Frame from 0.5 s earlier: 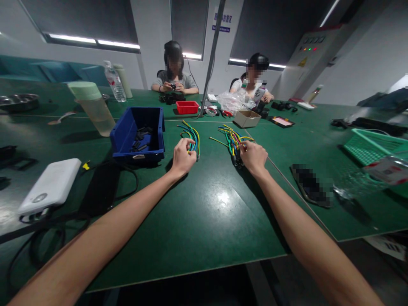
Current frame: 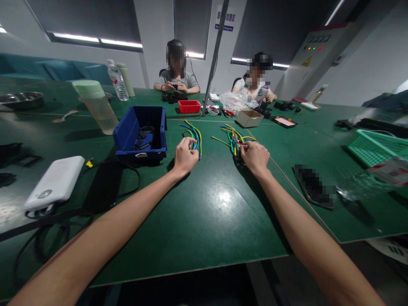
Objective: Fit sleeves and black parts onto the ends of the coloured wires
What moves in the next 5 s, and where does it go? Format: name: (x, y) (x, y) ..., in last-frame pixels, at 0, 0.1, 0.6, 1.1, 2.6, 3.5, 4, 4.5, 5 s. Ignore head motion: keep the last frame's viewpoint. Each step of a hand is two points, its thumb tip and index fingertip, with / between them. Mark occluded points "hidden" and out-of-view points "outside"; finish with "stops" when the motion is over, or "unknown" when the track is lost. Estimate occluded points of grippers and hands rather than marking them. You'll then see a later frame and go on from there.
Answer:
yellow-green wire: (196, 135) (196, 135) (196, 135) (196, 135) (229, 140) stops
left hand: (192, 152)/(197, 145) (192, 152)/(197, 145) (192, 152)/(198, 147) (192, 152)/(198, 149) (202, 156)/(206, 153) (201, 153)/(204, 151) (202, 154)/(205, 154) (196, 145)/(203, 140) (160, 116)/(163, 113)
right hand: (243, 146)/(244, 145) (244, 146)/(245, 144) (242, 143)/(243, 142) (211, 159)/(211, 158) (221, 139)/(220, 146) stops

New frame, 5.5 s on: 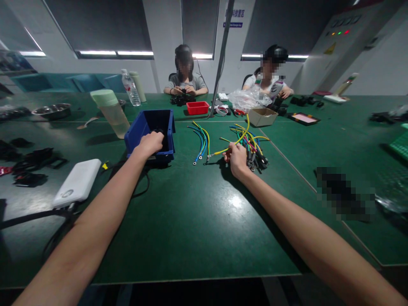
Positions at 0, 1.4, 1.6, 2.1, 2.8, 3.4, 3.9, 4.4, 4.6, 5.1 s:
black sleeve: hidden hidden (175, 115) (197, 134) (203, 148) stops
left hand: (159, 145)/(163, 141) (167, 118)/(164, 114) (175, 118)/(173, 115) (198, 138)/(196, 136) (203, 151)/(205, 150) stops

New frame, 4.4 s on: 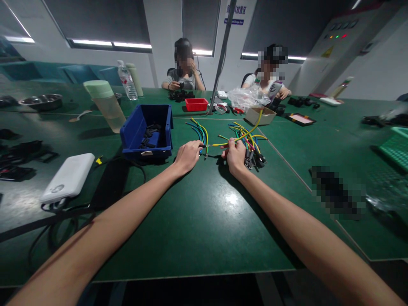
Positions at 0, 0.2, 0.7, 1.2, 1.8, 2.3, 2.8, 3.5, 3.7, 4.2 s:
right hand: (231, 137)/(230, 142) (231, 137)/(230, 142) (229, 137)/(228, 143) (228, 137)/(227, 143) (228, 138)/(227, 142) (225, 139)/(228, 142) (224, 139)/(226, 142) (222, 139)/(225, 143) stops

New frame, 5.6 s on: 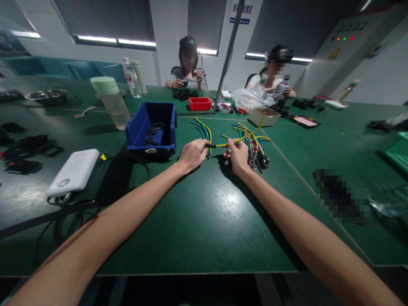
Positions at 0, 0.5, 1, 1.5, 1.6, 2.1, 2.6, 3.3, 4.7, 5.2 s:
yellow-green wire: (243, 139) (244, 139) (244, 138) (243, 138) (242, 138) (240, 137) (240, 137) (251, 131) (257, 122) (257, 124)
black sleeve: (212, 145) (212, 146) (213, 146) (213, 146) (213, 146) (213, 146) (214, 147) (218, 149) (241, 153) hidden
left hand: (207, 149)/(210, 146) (208, 149)/(211, 146) (207, 150)/(211, 146) (209, 150)/(211, 148) (209, 150)/(211, 148) (208, 148)/(210, 148) (211, 148)/(212, 153) (214, 149)/(214, 157) (200, 149)/(202, 145) (200, 149)/(203, 146)
right hand: (229, 139)/(230, 142) (229, 139)/(230, 142) (229, 138)/(230, 142) (229, 138)/(230, 142) (229, 138)/(230, 142) (228, 137)/(229, 141) (232, 136)/(232, 140) (225, 141)/(228, 139) (246, 141)/(246, 131) (252, 144)/(253, 139)

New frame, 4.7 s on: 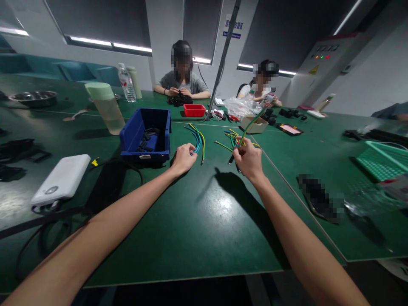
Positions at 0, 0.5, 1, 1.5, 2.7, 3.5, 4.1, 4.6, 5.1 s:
yellow-green wire: (245, 132) (246, 133) (247, 139) (246, 142) (242, 144) stops
right hand: (236, 148)/(237, 139) (242, 151)/(243, 146) (245, 153)/(248, 152) (247, 155)/(249, 154) (245, 153)/(248, 152) (240, 149)/(243, 150) (217, 157)/(219, 157) (211, 154)/(215, 160) (208, 153)/(211, 161)

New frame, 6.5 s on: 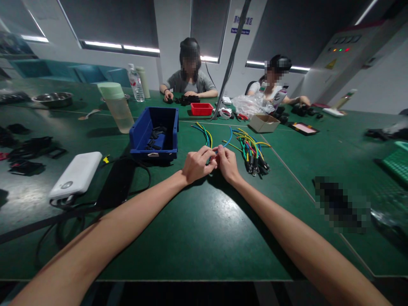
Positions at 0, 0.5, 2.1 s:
blue wire: (227, 144) (230, 142) (238, 140)
left hand: (212, 159)/(214, 159) (215, 160)/(216, 158) (164, 130)/(161, 129)
right hand: (220, 146)/(212, 153) (220, 147)/(218, 159) (226, 144)/(223, 153)

